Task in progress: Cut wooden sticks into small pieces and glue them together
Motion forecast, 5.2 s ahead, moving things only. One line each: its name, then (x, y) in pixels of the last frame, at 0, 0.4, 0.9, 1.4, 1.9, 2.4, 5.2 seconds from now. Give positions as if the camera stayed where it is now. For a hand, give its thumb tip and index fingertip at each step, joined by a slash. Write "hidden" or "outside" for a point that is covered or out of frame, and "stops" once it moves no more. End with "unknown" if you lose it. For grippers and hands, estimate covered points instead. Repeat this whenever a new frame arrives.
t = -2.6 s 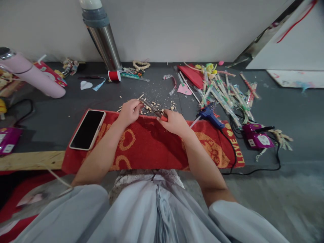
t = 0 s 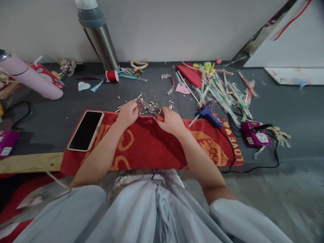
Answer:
red-handled scissors: (154, 112) (155, 111) (156, 112) (155, 112) (157, 109) (158, 105) (164, 107)
left hand: (138, 107)/(139, 112) (141, 107)/(142, 112) (140, 107)/(136, 113) (138, 104)/(137, 108) (128, 107)/(129, 112) (132, 102)/(134, 107) (160, 64)/(159, 65)
right hand: (156, 118)/(160, 115) (159, 116)/(161, 117) (159, 116)/(163, 116) (160, 115)/(164, 115) (161, 115)/(165, 113) (163, 111)/(166, 109) (171, 114)/(171, 113)

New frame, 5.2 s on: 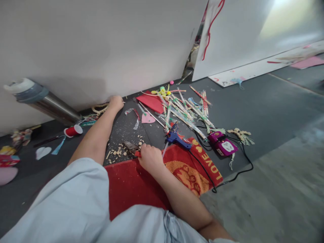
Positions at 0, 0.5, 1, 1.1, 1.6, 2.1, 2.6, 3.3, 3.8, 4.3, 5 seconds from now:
red-handled scissors: (133, 150) (133, 150) (133, 149) (135, 147) (133, 142) (129, 151) (125, 159) (124, 162) (123, 165) (122, 166) (121, 167)
short wooden stick piece: hidden hidden (120, 105) (117, 112) (108, 145) (103, 154) (98, 163) (96, 164) (95, 164) (96, 164) (94, 168)
right hand: (142, 155)/(143, 151) (141, 155)/(143, 151) (141, 154)/(143, 150) (141, 153)/(144, 149) (134, 152)/(137, 154) unknown

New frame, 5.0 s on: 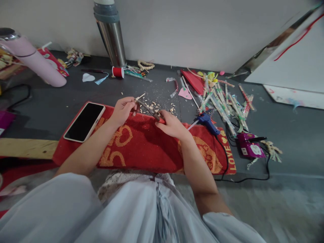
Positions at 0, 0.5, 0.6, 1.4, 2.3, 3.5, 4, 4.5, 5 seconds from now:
left hand: (135, 104)/(133, 110) (136, 103)/(135, 109) (135, 102)/(136, 109) (139, 103)/(138, 105) (135, 105)/(134, 111) (137, 103)/(135, 111) (138, 105)/(134, 112) (138, 107)/(134, 111) (139, 104)/(138, 106)

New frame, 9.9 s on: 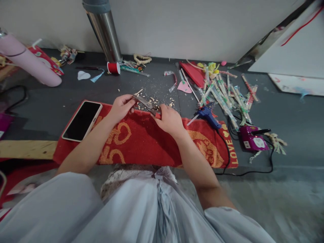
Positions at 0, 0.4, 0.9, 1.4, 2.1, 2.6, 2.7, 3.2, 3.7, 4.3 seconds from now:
left hand: (135, 100)/(137, 104) (136, 102)/(136, 104) (133, 103)/(131, 109) stops

